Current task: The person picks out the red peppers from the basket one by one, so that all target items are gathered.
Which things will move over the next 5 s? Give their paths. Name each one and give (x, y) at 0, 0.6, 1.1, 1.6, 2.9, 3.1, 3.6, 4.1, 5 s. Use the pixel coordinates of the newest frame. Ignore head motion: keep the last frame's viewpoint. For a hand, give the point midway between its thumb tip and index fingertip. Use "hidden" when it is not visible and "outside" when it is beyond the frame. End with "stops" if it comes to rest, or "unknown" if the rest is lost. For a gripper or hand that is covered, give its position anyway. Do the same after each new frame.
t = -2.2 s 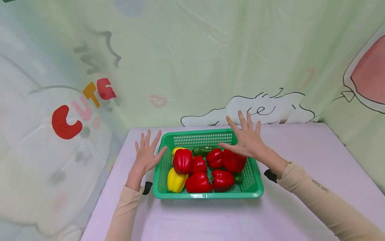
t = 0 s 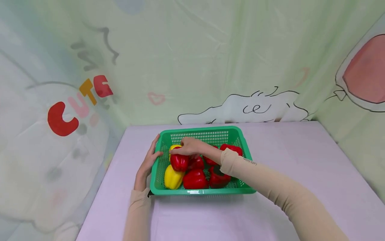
red bell pepper: (179, 160) (190, 147) (225, 117) (259, 122) (267, 134) (267, 134) (266, 134) (259, 122) (262, 132)
right hand: (185, 151) (195, 138) (234, 111) (268, 117) (277, 130) (278, 131) (276, 129) (271, 126) (267, 122)

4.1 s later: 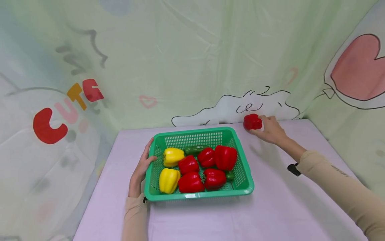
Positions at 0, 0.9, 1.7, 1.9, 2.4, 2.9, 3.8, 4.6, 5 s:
red bell pepper: (253, 123) (255, 131) (262, 131) (262, 131) (264, 132) (267, 134) (271, 133) stops
right hand: (264, 125) (260, 121) (273, 126) (272, 127) (276, 128) (278, 131) (257, 128) (233, 149) (232, 150)

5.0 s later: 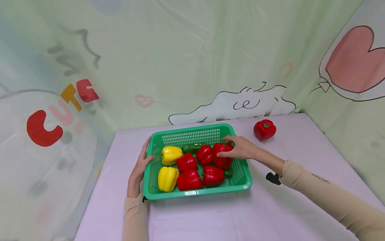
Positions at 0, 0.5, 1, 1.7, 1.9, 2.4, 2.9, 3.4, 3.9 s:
red bell pepper: (223, 155) (228, 143) (233, 136) (257, 139) (262, 142) (265, 149) (270, 150) (274, 148) (273, 146)
right hand: (229, 147) (235, 138) (242, 132) (266, 136) (271, 140) (273, 148) (278, 149) (282, 147) (281, 147)

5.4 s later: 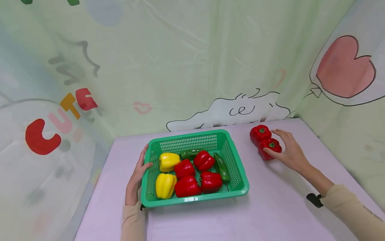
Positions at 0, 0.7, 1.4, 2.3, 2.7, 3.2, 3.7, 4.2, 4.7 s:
red bell pepper: (211, 181) (211, 181) (211, 181) (209, 182) (210, 181) (211, 176) (208, 163) (221, 156) (232, 150)
right hand: (277, 142) (234, 151) (211, 176) (212, 181) (213, 180) (214, 174) (218, 161) (231, 156) (243, 150)

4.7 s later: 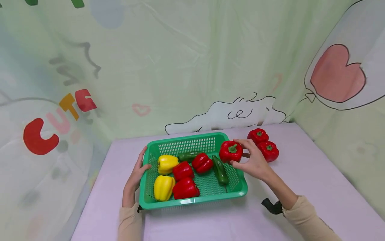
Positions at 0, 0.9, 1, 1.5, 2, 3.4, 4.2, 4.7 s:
red bell pepper: (231, 152) (254, 153) (256, 156) (263, 166) (270, 171) (280, 173) (278, 170) (278, 169)
right hand: (241, 151) (264, 152) (267, 156) (272, 166) (280, 170) (289, 171) stops

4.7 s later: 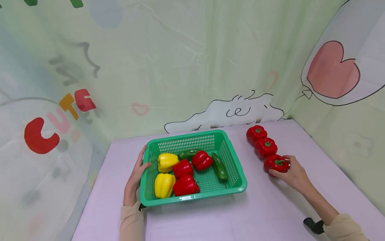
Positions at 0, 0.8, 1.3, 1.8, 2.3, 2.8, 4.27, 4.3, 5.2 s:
red bell pepper: (202, 161) (202, 161) (202, 161) (202, 161) (202, 161) (202, 163) (201, 170) (201, 170) (203, 162)
right hand: (286, 164) (286, 164) (285, 153) (221, 156) (213, 159) (211, 161) (209, 166) (209, 166) (210, 159)

